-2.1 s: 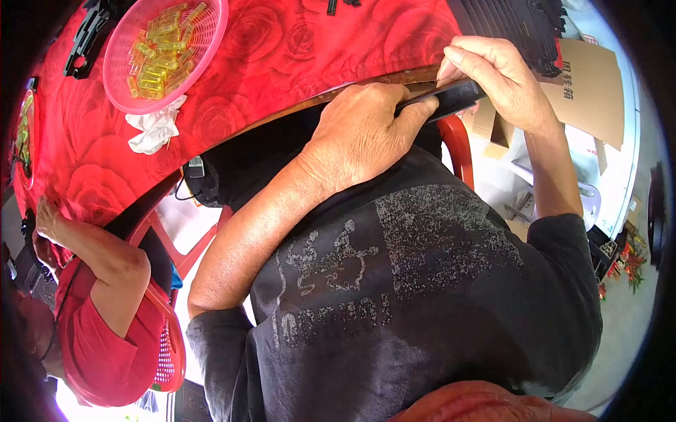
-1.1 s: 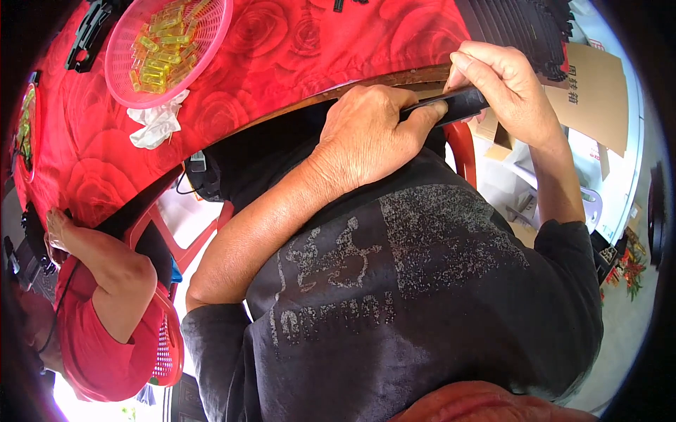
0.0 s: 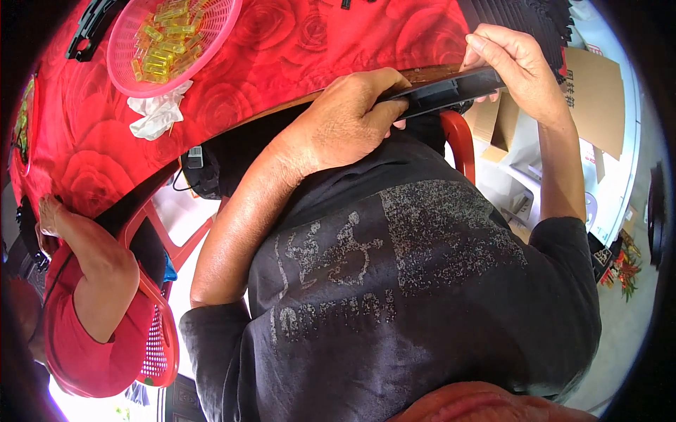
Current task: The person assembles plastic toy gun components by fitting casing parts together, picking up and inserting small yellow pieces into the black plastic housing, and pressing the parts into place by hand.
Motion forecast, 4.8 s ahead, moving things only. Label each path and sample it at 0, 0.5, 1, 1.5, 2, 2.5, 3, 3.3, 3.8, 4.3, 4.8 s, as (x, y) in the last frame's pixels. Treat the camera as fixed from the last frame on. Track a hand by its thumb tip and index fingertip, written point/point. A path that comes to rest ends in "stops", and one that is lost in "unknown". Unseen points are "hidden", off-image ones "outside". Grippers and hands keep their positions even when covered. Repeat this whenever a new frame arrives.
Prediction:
long black plastic toy gun slide casing: (439, 94) (442, 91) (445, 95) (445, 96) (442, 100) (442, 104) (442, 104) (443, 104) (442, 105) (448, 105) (449, 107)
left hand: (401, 107)/(409, 104) (407, 100)/(411, 98) (408, 106)/(415, 102) (413, 110)/(415, 106) (411, 108)/(411, 107) (413, 116)/(416, 112) (416, 117)/(416, 114) (416, 117)/(413, 116) (411, 114)/(405, 114) (413, 117)/(402, 121) (421, 115)/(404, 123)
right hand: (473, 41)/(472, 64) (479, 37)/(478, 61) (480, 37)/(479, 61) (479, 40)/(478, 64) (479, 44)/(479, 68) (475, 49)/(476, 72) (473, 48)/(473, 72) (472, 48)/(471, 70) (470, 48)/(471, 70) (473, 96)/(467, 80) (470, 101)/(462, 83)

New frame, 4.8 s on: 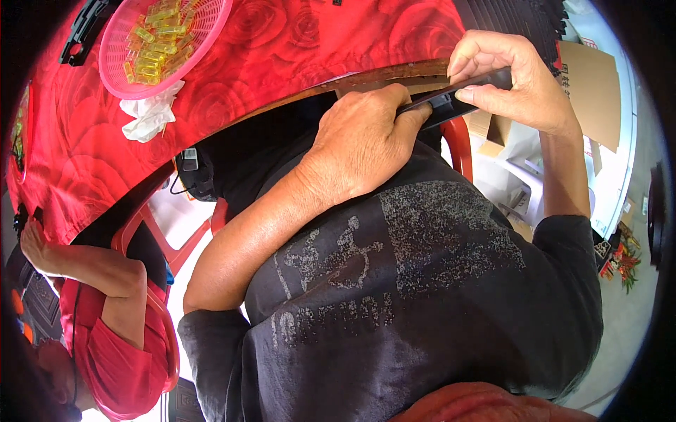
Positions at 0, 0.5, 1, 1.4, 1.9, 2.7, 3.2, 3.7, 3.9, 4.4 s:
long black plastic toy gun slide casing: (447, 101) (457, 102) (461, 104) (461, 102) (456, 107) (461, 108) (464, 107) (463, 106) (461, 109) (449, 113)
left hand: (419, 110)/(402, 118) (448, 110)/(410, 131) (452, 113)/(419, 129) (452, 112)/(422, 129) (439, 114)/(422, 119) (441, 115)/(426, 122) (441, 114)/(427, 110) (445, 117)/(423, 123) (437, 116)/(419, 115) (422, 120)/(405, 123)
right hand: (468, 94)/(460, 77) (473, 123)/(460, 89) (469, 128)/(464, 94) (464, 126)/(459, 95) (474, 125)/(468, 96) (475, 132)/(469, 97) (471, 132)/(465, 100) (469, 134)/(464, 100) (471, 135)/(465, 100) (466, 134)/(460, 104)

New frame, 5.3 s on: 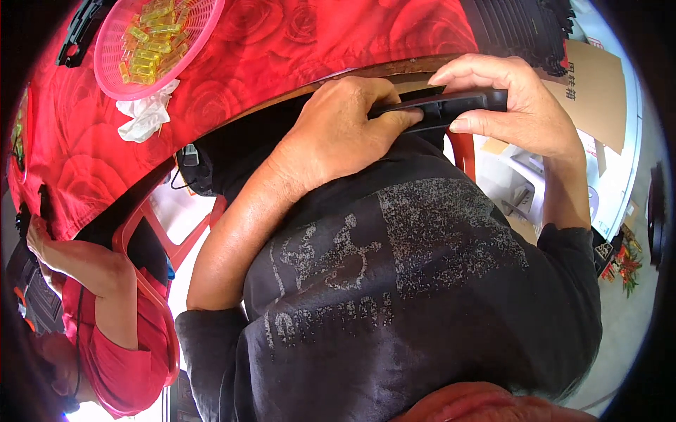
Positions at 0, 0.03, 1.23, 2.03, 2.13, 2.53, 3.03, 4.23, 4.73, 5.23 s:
long black plastic toy gun slide casing: (436, 109) (435, 109) (434, 103) (424, 104) (423, 104) (419, 105) (414, 105) (380, 80) (378, 76) (387, 87)
left hand: (405, 114)/(391, 113) (402, 116)/(389, 114) (404, 111)/(379, 110) (395, 108)/(379, 97) (396, 108)/(379, 98) (387, 109)/(372, 98) (379, 106)/(369, 94) (361, 33)/(331, 70) (376, 25)/(339, 69) (382, 47)/(340, 70)
right hand: (454, 125)/(439, 90) (454, 122)/(438, 89) (462, 96)/(432, 78) (439, 100)/(431, 88) (438, 100)/(431, 88) (435, 100)/(430, 91) (432, 101)/(427, 88) (403, 78)/(405, 74) (396, 80)/(400, 85) (397, 86)/(405, 105)

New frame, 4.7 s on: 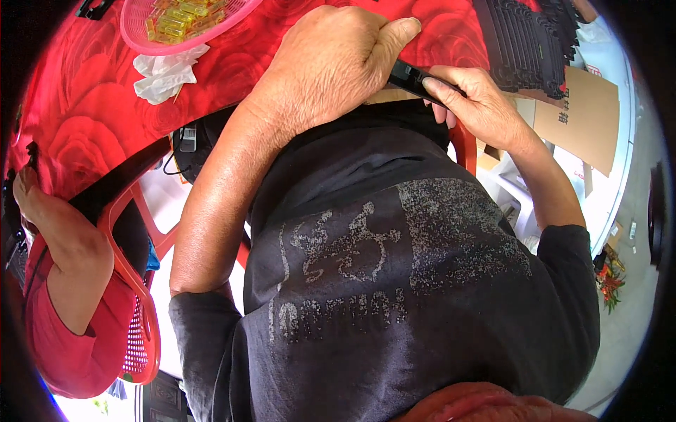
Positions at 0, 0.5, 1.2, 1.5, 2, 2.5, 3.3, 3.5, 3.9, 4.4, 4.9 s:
long black plastic toy gun slide casing: (406, 77) (412, 88) (414, 87) (419, 94) (416, 94) (422, 99) (403, 85) (395, 81) (391, 64) (402, 37) (405, 12)
left hand: (419, 29)/(374, 63) (420, 49)/(373, 65) (394, 83)/(375, 80) (404, 93)/(389, 89) (396, 96)/(389, 87) (397, 96)/(387, 86) (394, 87)/(392, 80) (408, 63)/(376, 47) outside (400, 36)/(364, 20) (395, 41)/(378, 39)
right hand: (419, 84)/(418, 91) (419, 90)/(422, 109) (416, 94)/(422, 95) (421, 99)/(433, 103) (416, 101)/(434, 105) (420, 103)/(429, 106) (403, 93)/(414, 87) (393, 81)/(403, 80) (410, 60)/(397, 88) (463, 21)/(374, 48) (471, 40)/(400, 30)

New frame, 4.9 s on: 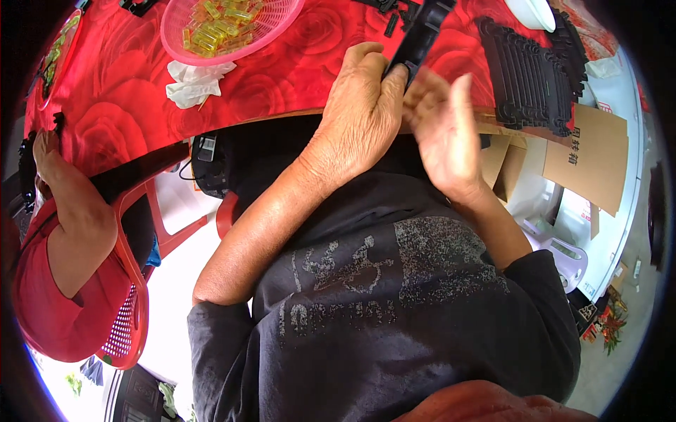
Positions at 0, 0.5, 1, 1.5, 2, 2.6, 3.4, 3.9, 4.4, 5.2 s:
long black plastic toy gun slide casing: (414, 47) (441, 89) (447, 105) (445, 105) (436, 97) (442, 99) (438, 101) (441, 105) (436, 102) (440, 107)
left hand: (403, 75)/(389, 73) (425, 119)/(420, 126) (425, 137)/(415, 136) (429, 133)/(412, 138) (432, 116)/(410, 127) (430, 118)/(416, 125) (427, 120)/(420, 124) (434, 126)/(422, 124) (415, 124)/(413, 123) (419, 133)/(413, 141)
right hand: (474, 74)/(410, 65) (498, 28)/(449, 14) (495, 37)/(466, 41) (492, 34)/(463, 48) (474, 32)/(450, 48) (495, 48)/(471, 62) (487, 37)/(459, 47) (492, 47)/(464, 52) (484, 33)/(448, 32) (488, 37)/(452, 28)

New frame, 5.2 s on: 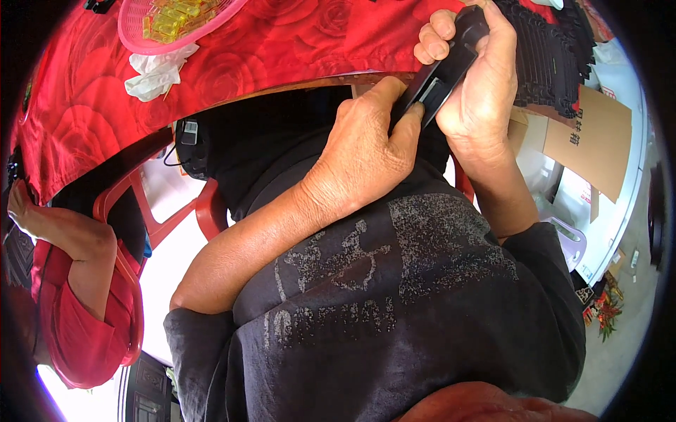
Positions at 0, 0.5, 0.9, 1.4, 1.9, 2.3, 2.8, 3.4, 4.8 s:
long black plastic toy gun slide casing: (438, 79) (435, 72) (436, 70) (446, 80) (451, 79) (457, 79) (462, 77) (460, 77) (461, 83)
left hand: (413, 108)/(407, 116) (420, 102)/(401, 114) (427, 88)/(405, 113) (429, 149)/(401, 65) (429, 141)/(410, 91) (418, 115)/(415, 102) (420, 114)/(415, 105) (426, 102)/(416, 107) (399, 115)/(461, 64)
right hand: (497, 5)/outside outside/(459, 5) (496, 5)/(465, 11) (515, 3)/(489, 6) (537, 9)/(504, 2) (545, 17)/(505, 6) (548, 23)/(507, 8) (531, 25)/(489, 17) (496, 48)/(479, 44)

